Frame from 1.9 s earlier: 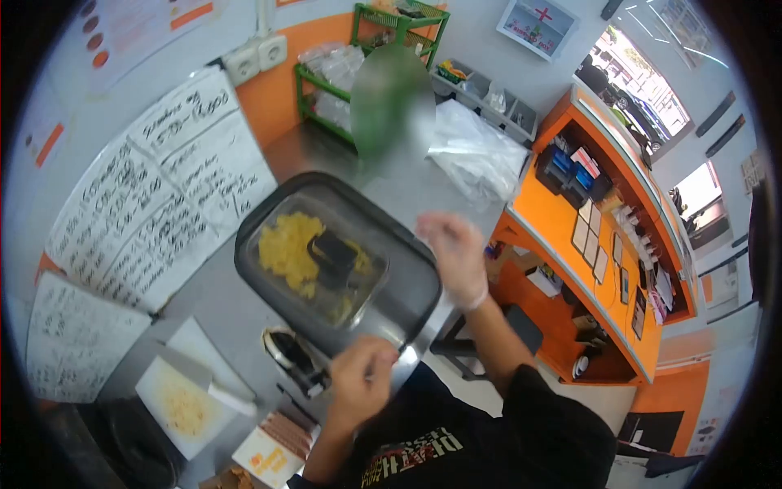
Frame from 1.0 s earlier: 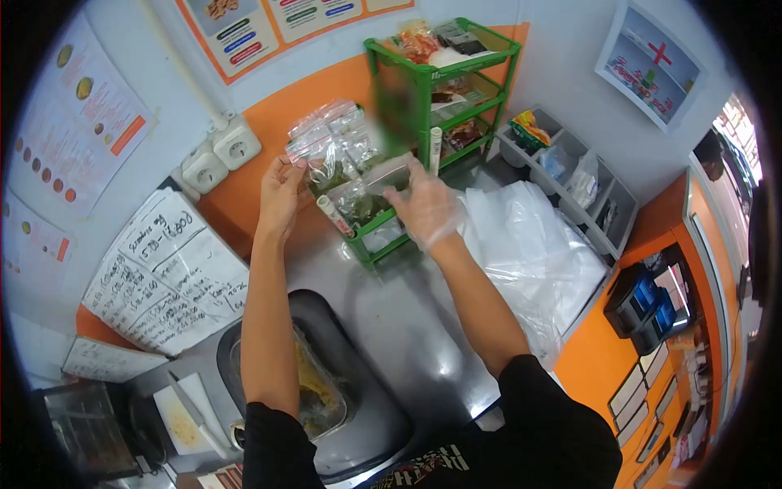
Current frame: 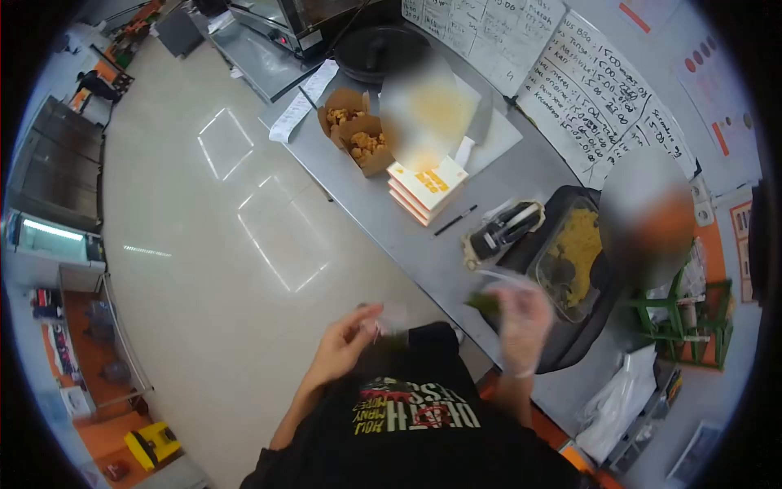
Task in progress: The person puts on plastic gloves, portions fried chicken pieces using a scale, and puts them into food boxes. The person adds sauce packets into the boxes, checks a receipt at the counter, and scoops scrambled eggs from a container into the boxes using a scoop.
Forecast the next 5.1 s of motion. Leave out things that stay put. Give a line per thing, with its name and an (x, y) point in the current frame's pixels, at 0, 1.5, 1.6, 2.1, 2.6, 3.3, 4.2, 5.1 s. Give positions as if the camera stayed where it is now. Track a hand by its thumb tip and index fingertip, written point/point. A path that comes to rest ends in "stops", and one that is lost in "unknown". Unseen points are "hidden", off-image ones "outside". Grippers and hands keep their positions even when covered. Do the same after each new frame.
green sauce packet: (389, 335) (359, 103) (354, 105) (358, 115) (357, 114) (364, 109) (356, 105) (356, 105)
green sauce packet: (494, 295) (351, 116) (355, 115) (355, 103) (367, 103) (372, 111) (364, 102) (333, 124)
left hand: (376, 329)/(378, 306) (349, 99)/(353, 95) (347, 100)/(349, 95) (345, 106)/(353, 98) (346, 98)/(354, 98) (348, 98)/(358, 95) (346, 122)/(359, 109) (326, 126)/(335, 112)
right hand: (508, 295)/(510, 288) (360, 113)/(374, 114) (364, 114)/(374, 113) (362, 104)/(367, 103) (374, 104)/(381, 102) (378, 113)/(386, 112) (369, 100)/(376, 96) (338, 137)/(343, 119)

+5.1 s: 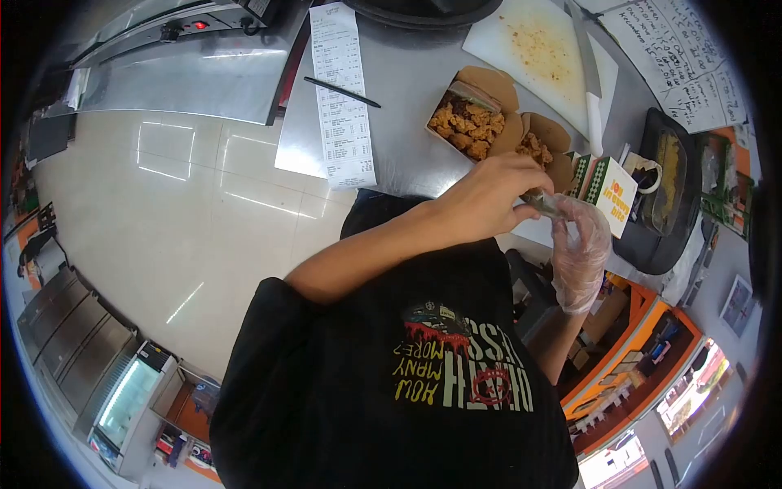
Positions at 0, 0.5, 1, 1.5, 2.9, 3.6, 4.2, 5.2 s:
green sauce packet: (541, 203) (566, 136) (542, 120) hidden hidden hidden hidden hidden
red-brown sauce packet: hidden hidden hidden hidden hidden hidden (727, 277) (701, 289)
left hand: (535, 212)/(546, 189) (517, 167)/(523, 143) (493, 174)/(509, 157) (493, 175)/(507, 158) (683, 270)/(682, 268) (711, 277)/(711, 274) (712, 288)/(716, 279) (702, 292)/(699, 288)
right hand: (554, 221)/(561, 199) (574, 160)/(574, 140) (535, 142)/(533, 119) (534, 141)/(533, 118) (722, 295)/(721, 291) (736, 182)/(736, 179) (729, 277)/(729, 273) (738, 194)/(738, 187)

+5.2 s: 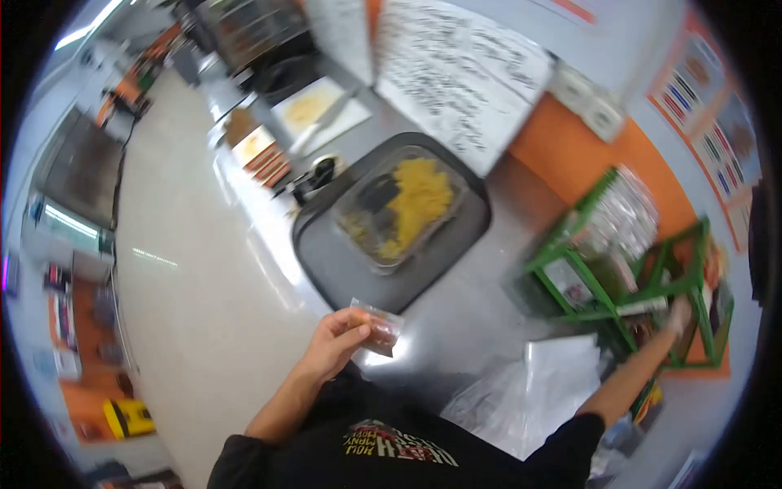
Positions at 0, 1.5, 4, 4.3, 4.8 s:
red-brown sauce packet: (378, 329) (243, 120) hidden hidden hidden
left hand: (365, 323)/(374, 324) (238, 109)/(240, 109) (216, 204)/(226, 199) outside unknown
right hand: (681, 281)/(685, 274) (210, 113)/(213, 112) (233, 439)/(251, 438) unknown

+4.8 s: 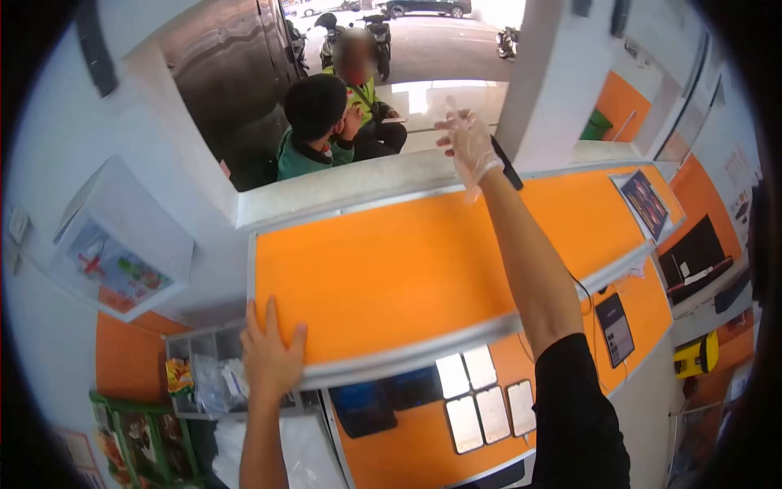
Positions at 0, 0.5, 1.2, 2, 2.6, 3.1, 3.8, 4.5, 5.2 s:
left hand: (300, 330)/(267, 301) (298, 322)/(272, 293) (286, 318)/(268, 304) outside unknown
right hand: (446, 113)/(445, 118) (410, 146)/(405, 131) (418, 116)/(416, 113) outside unknown

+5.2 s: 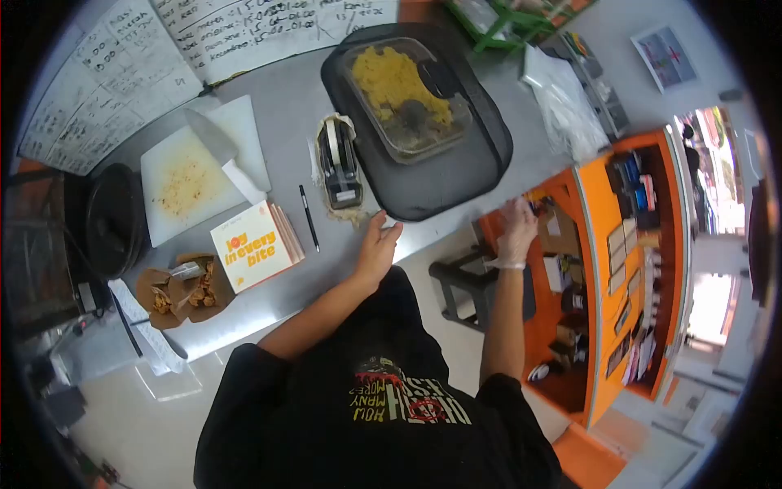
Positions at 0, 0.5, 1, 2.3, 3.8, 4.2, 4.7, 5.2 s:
black mesh food cover: (418, 120) (421, 108) outside outside stops
metal scoop: (415, 117) (415, 117) (428, 112) (426, 97) (415, 118) stops
left hand: (394, 224)/(386, 214) (394, 194)/(406, 197) outside (409, 143)/(385, 124) (420, 143)/(385, 119) (419, 141)/(393, 118) (431, 146)/(411, 120) (435, 144)/(411, 120)
right hand: (521, 203)/(508, 206) (529, 129)/(515, 128) (461, 136)/(457, 129) (436, 128)/(432, 117) (442, 121)/(437, 121) (432, 119)/(439, 128) (434, 125)/(436, 136) (440, 129)/(431, 135)

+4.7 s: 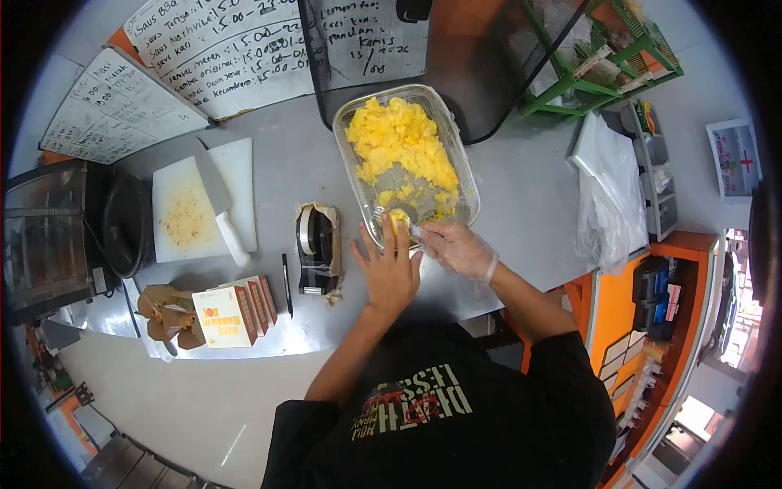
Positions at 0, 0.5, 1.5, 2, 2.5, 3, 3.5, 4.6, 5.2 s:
metal scoop: (402, 220) (403, 224) (436, 222) (308, 361) (174, 342) (184, 326) (182, 335) (407, 174) (377, 161)
left hand: (418, 251)/(400, 219) (423, 251)/(399, 220) (429, 241)/(401, 209) (266, 390)/(266, 381) (165, 338)/(163, 328) (163, 332)/(159, 321) (164, 325)/(160, 315) (387, 240)/(362, 215) (366, 225)/(345, 201)
right hand: (422, 234)/(422, 246) (430, 238)/(420, 241) (464, 234)/(454, 239) (338, 381)/(332, 369) (188, 363)/(188, 357) (203, 360)/(195, 341) (195, 367)/(191, 351) (420, 212)/(418, 202) (405, 196)/(399, 175)

